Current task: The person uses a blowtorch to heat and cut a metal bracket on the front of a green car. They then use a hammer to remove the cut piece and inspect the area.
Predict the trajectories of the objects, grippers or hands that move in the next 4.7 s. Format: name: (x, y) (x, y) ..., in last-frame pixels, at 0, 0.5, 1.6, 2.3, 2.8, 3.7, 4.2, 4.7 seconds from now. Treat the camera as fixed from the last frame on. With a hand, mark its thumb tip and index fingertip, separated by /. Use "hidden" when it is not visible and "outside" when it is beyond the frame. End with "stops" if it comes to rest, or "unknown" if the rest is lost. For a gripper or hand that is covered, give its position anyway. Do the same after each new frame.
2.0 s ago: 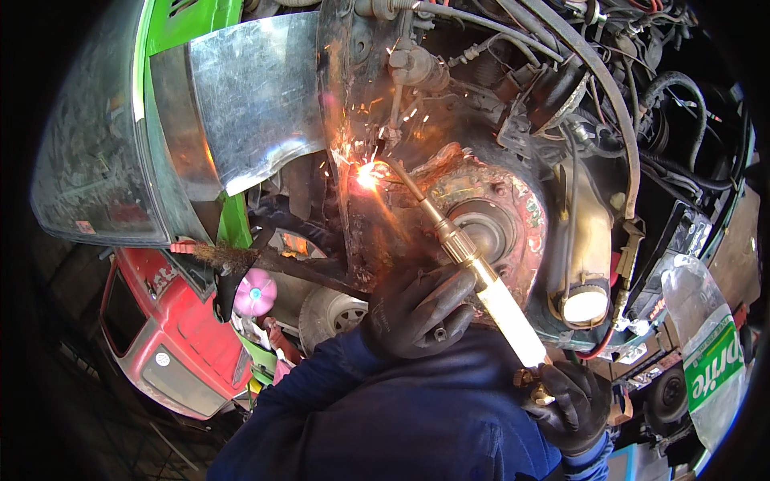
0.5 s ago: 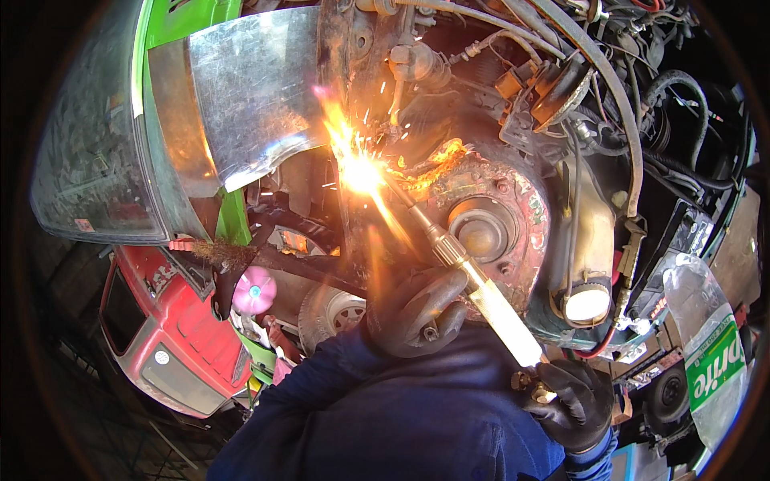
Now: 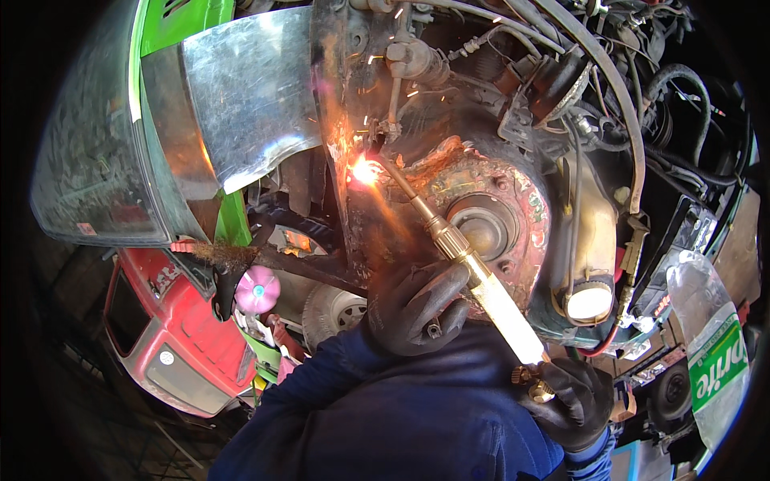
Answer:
left hand: (457, 301)/(463, 266) (449, 303)/(459, 270) (450, 302)/(455, 269) (451, 300)/(455, 263) stops

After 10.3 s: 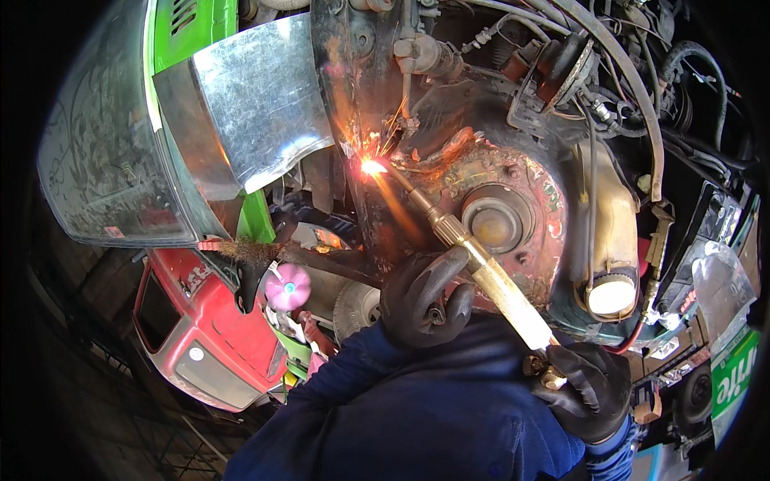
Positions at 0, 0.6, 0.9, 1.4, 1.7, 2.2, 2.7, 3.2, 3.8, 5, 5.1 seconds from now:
brass gas torch: (476, 257) (476, 262) (475, 257) (478, 255) (555, 233) (634, 480) (576, 418) (559, 264) (558, 210) (543, 256) (543, 256)
small red lighter: (436, 315) (436, 317) (436, 313) (444, 313) (450, 316) (446, 343) (377, 350) (284, 377) hidden (337, 322) (365, 319)
yellow-framed safety glasses: hidden hidden hidden hidden hidden hidden hidden hidden hidden (373, 341) (401, 334)
left hand: (459, 290)/(457, 250) (462, 290)/(459, 251) (460, 286)/(457, 248) (467, 287)/(465, 249) (476, 292)/(473, 261) (467, 330)/(463, 330) (396, 336)/(388, 338) (308, 363)/(289, 357) (248, 388)/(230, 382) (348, 326)/(350, 315) (377, 324)/(380, 315)
right hand: (528, 395)/(553, 343) (529, 398)/(551, 348) (529, 393)/(548, 343) (529, 391)/(554, 343) (563, 392)/(597, 366) outside/(613, 459) (524, 424)/(558, 398) (551, 348)/(593, 312) (572, 290)/(602, 272) (391, 359)/(397, 350) (418, 350)/(422, 337)

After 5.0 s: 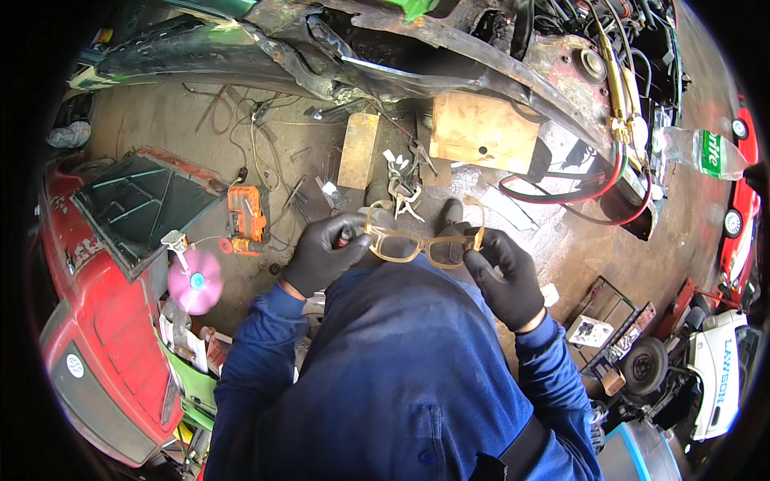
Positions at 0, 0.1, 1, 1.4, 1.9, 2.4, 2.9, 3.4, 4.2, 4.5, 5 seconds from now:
small red lighter: (344, 238) (372, 251) hidden hidden (361, 142) (387, 87) (371, 66) (364, 60) (356, 163) (341, 159) hidden
yellow-framed safety glasses: (422, 247) (444, 255) (486, 267) (462, 255) (431, 244) (429, 230) (412, 202) (415, 213) (401, 179) (390, 175) (364, 171)
left hand: (367, 241)/(370, 225) (395, 253)/(394, 242) (423, 291)/(422, 287) (372, 288)/(378, 283) (368, 130)/(372, 110) (394, 78)/(399, 60) (391, 64)/(392, 48) (384, 59)/(383, 41) (375, 163)/(367, 150) (356, 157)/(356, 157) (339, 160)/(339, 167)
right hand: (468, 257)/(470, 245) (478, 259)/(474, 247) (504, 264)/(501, 261) (488, 251)/(488, 245) (450, 237)/(455, 235) (446, 228)/(450, 225) (422, 199)/(423, 196) (418, 199)/(417, 196) (419, 163)/(417, 166) (407, 155)/(405, 160) (457, 183)/(459, 170)

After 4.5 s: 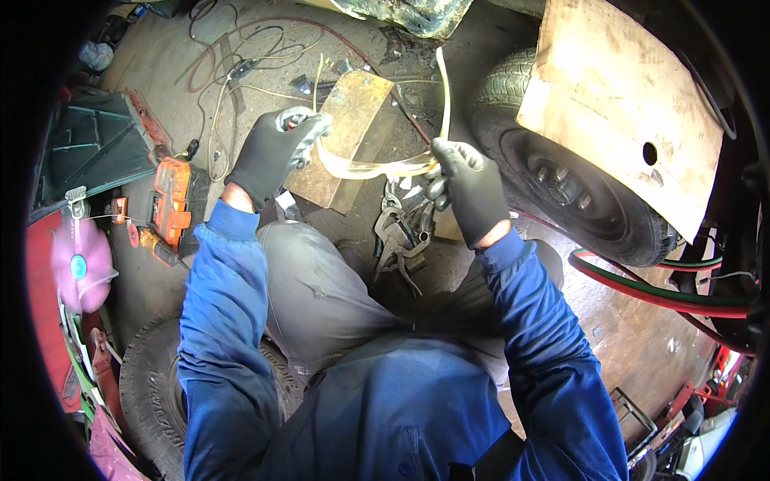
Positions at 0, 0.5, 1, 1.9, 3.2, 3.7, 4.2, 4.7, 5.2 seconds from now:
yellow-framed safety glasses: (380, 167) (335, 171) (339, 150) stops
left hand: (321, 126)/(325, 132) (306, 149)/(304, 163) (227, 204)/(234, 206) (167, 2)/outside unknown
right hand: (434, 144)/(425, 159) (536, 238)/(542, 210) (638, 231)/(686, 239) (603, 221)/(661, 225) (603, 200)/(652, 205) (603, 198)/(652, 203) (622, 232)/(665, 220) unknown

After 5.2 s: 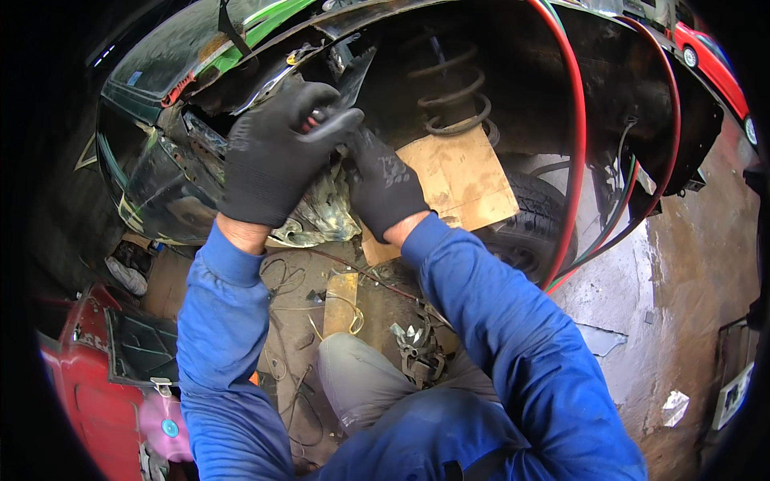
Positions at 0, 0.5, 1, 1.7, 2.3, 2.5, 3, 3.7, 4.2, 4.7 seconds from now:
curved shiny sheet metal panel: (350, 87) (331, 80) (330, 77) (322, 75) (320, 70) (319, 69) (320, 75) (321, 78) (314, 83) (314, 80)
small red lighter: (314, 119) hidden hidden hidden hidden hidden hidden hidden (291, 116) (284, 110)
left hand: (352, 118)/(333, 103) (275, 113)/(255, 107) (271, 120)/(258, 120) (273, 121)/(259, 126) (269, 120)/(256, 128) (271, 121)/(258, 128) (273, 123)/(262, 132) (302, 114)/(273, 102) (330, 102)/(274, 98) (326, 93)/(268, 97)
right hand: (352, 168)/(349, 130) (339, 129)/(342, 106) (336, 131)/(336, 109) (324, 120)/(326, 99) (319, 117)/(321, 97) (316, 117)/(320, 96) (314, 115)/(318, 93) (327, 111)/(328, 86) (328, 112)/(333, 105) (323, 112)/(333, 105)

